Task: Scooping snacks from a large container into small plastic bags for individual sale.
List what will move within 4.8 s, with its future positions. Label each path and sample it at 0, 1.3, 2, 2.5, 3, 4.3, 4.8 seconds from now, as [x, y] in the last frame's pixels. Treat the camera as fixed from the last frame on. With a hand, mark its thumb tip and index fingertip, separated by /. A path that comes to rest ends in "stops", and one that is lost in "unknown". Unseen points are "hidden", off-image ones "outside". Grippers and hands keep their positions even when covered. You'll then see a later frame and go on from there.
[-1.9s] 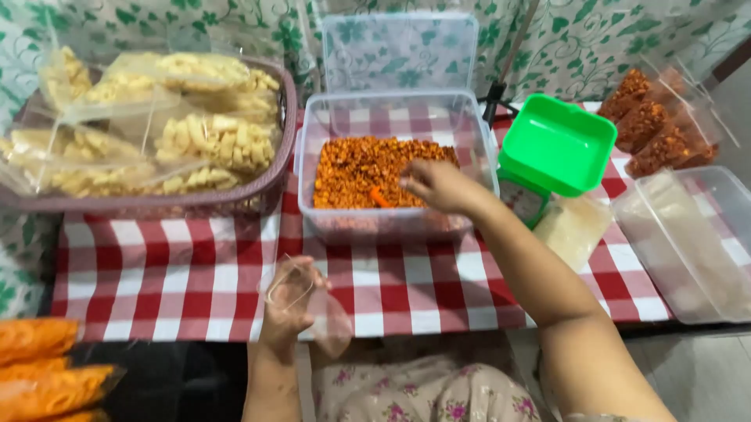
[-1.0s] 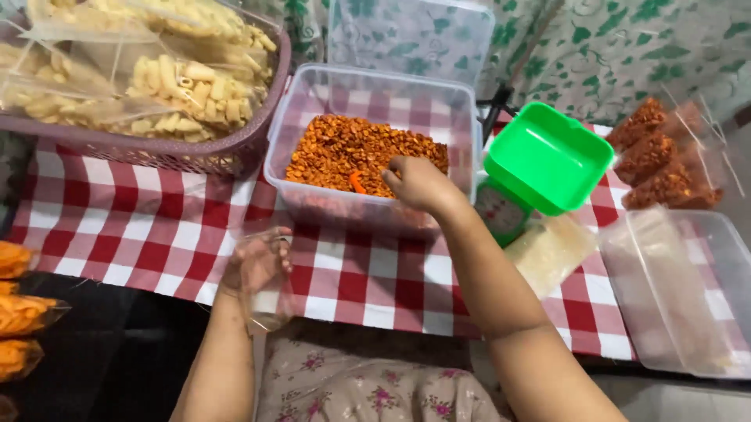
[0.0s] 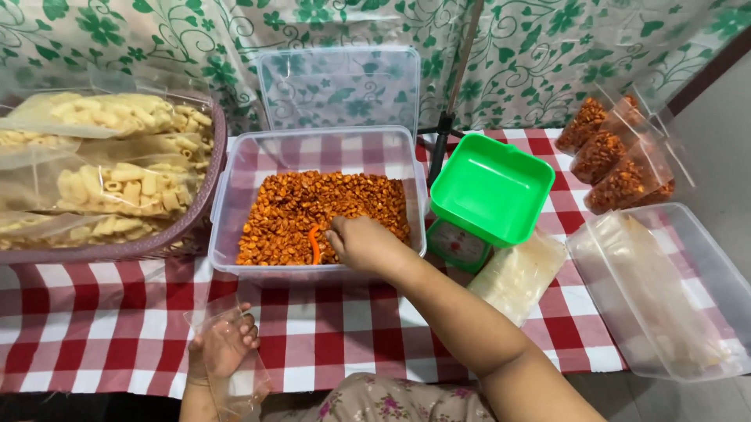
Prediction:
orange plastic spoon: [316, 243] [305, 245] hidden hidden [340, 151] [276, 159] [320, 213]
small clear zip bag: [232, 358] [228, 361] [268, 286] [279, 276] [287, 277] stops
left hand: [201, 336]/[248, 304] [197, 361]/[241, 307] [289, 313]/[300, 224] [290, 262]/[318, 217] [303, 253]/[326, 222] [304, 248]/[314, 236] [301, 242]/[321, 215]
right hand: [331, 235]/[339, 238] [346, 231]/[322, 232] [302, 217]/[296, 220] [298, 200]/[311, 198] [346, 98]/[342, 110] [280, 194]/[286, 192] [322, 185]/[328, 184]

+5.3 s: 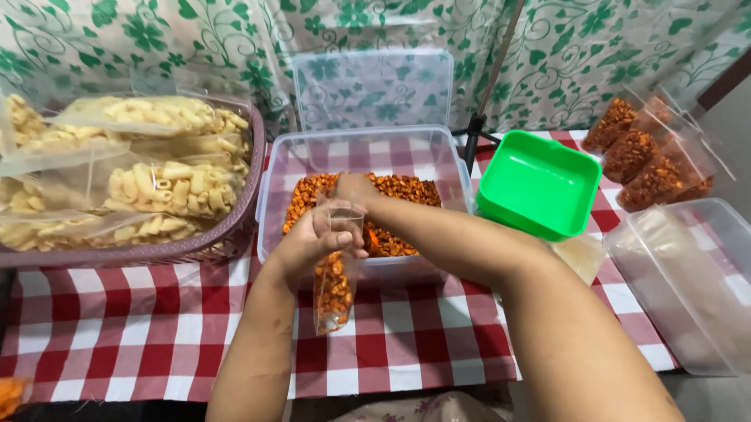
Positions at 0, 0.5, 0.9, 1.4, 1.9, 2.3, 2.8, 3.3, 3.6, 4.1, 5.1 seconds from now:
orange plastic spoon: [371, 238] [340, 180] [349, 179] [349, 179] [383, 139] [436, 137] [450, 79] [399, 134] [433, 172] [404, 171] [444, 174]
small clear zip bag: [336, 272] [340, 275] [340, 274] [334, 279] [318, 225] [339, 193] [386, 200] [386, 204] [382, 205] [364, 211] [373, 203]
left hand: [350, 237]/[363, 211] [356, 243]/[368, 216] [358, 245]/[370, 218] [354, 253]/[365, 224] [322, 195]/[340, 131] [366, 161]/[334, 129] [429, 190]/[410, 142] [419, 177]/[416, 151] [424, 202]/[407, 152] [398, 196]/[379, 154] [407, 190]/[393, 153]
right hand: [335, 198]/[344, 206] [333, 185]/[340, 190] [340, 186]/[346, 195] [340, 152]/[340, 166] [386, 93]/[382, 102] [442, 80]/[438, 85] outside [382, 185]/[366, 172] [432, 147]/[424, 137] [407, 201]/[402, 201] [453, 121]/[445, 149]

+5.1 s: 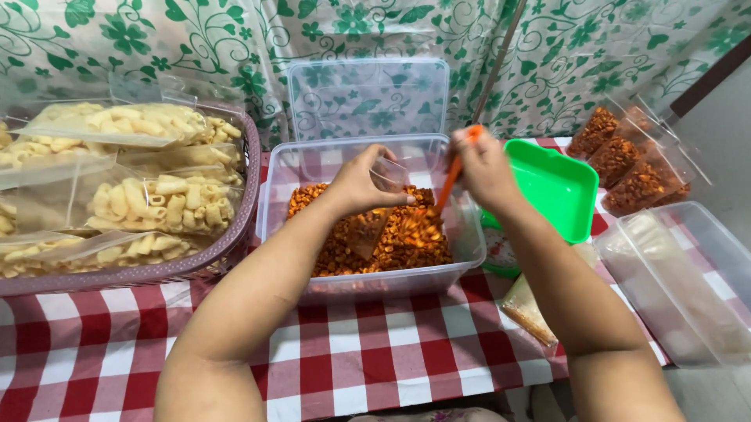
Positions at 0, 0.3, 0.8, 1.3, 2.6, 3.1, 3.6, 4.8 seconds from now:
orange plastic spoon: [448, 185] [493, 121] [418, 172] [408, 152] [403, 161] [416, 134] [361, 209] [347, 201]
small clear zip bag: [375, 215] [383, 222] [392, 211] [344, 218] [320, 228] [360, 217] [341, 216] [321, 224]
left hand: [412, 202]/[394, 163] [417, 214]/[409, 171] [425, 209]/[410, 168] [378, 216]/[331, 138] [358, 236]/[312, 189] [396, 226]/[353, 177] [346, 203]/[350, 185] [360, 236]/[320, 191]
right hand: [458, 132]/[449, 159] [534, 57]/[529, 66] [403, 227]/[404, 216] [409, 143]/[408, 136] [417, 113]/[408, 133] [430, 72]/[420, 72] [346, 268]/[325, 270] [345, 170]/[344, 182]

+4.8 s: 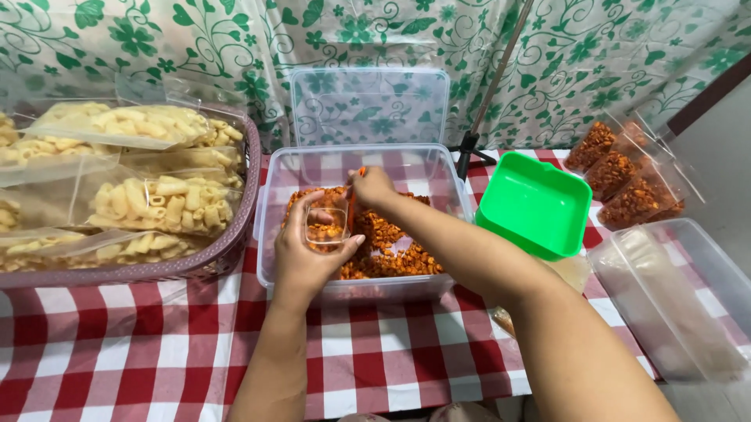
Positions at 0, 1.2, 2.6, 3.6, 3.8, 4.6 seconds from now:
orange plastic spoon: [351, 205] [401, 162] hidden hidden [387, 256] [390, 259]
small clear zip bag: [325, 227] [371, 222] [326, 230] [321, 230] [318, 227] [472, 352]
left hand: [363, 240]/[324, 195] [400, 238]/[373, 193] [363, 243]/[322, 200] [359, 241]/[314, 201] [358, 240]/[312, 199] [492, 400]/[452, 306]
right hand: [350, 174]/[348, 186] [405, 130]/[403, 127] [354, 252]/[356, 252] [413, 280]/[384, 279] [406, 267]/[377, 259] [492, 392]/[468, 332]

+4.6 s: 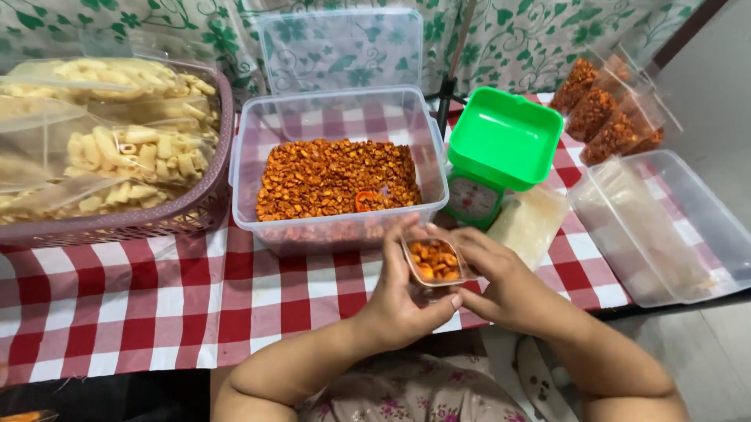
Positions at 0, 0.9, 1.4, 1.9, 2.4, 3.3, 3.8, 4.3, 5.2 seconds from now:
small clear zip bag: [434, 260] [486, 220] [536, 115] [514, 120] [516, 111] [390, 125] [431, 70] [505, 91] [506, 101]
left hand: [451, 300]/[414, 218] [443, 298]/[419, 222] [401, 290]/[404, 274] [374, 291]/[372, 273] [368, 286]/[367, 271] [338, 303]/[336, 289] [339, 304]/[336, 289] [337, 300]/[335, 285] [347, 292]/[347, 280]
right hand: [454, 297]/[432, 244] [496, 245]/[517, 189] [549, 108]/[575, 77] [534, 124]/[575, 93] [518, 85]/[555, 61] [374, 146]/[370, 129] [445, 65]/[418, 28] [514, 83]/[519, 41] [516, 243]/[533, 232]

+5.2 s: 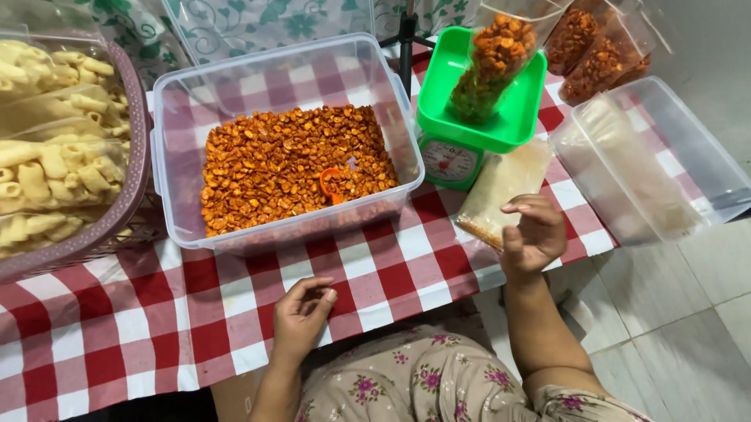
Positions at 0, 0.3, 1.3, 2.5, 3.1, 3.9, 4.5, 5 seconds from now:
small clear zip bag: [493, 61] [493, 61] [378, 275] [381, 277] [382, 280] stops
left hand: [333, 296]/[330, 283] [327, 287]/[334, 282] [351, 314]/[342, 268] [373, 281]/[371, 275] [377, 285]/[374, 279] [372, 289]/[370, 281] [357, 288]/[354, 284] [354, 288]/[352, 285]
right hand: [512, 223]/[530, 208] [579, 155]/[606, 145] [386, 283]/[383, 253] [384, 274]/[387, 254] [385, 280]/[395, 255] [404, 282]/[406, 269] [412, 276]/[414, 267] [416, 272]/[411, 267]

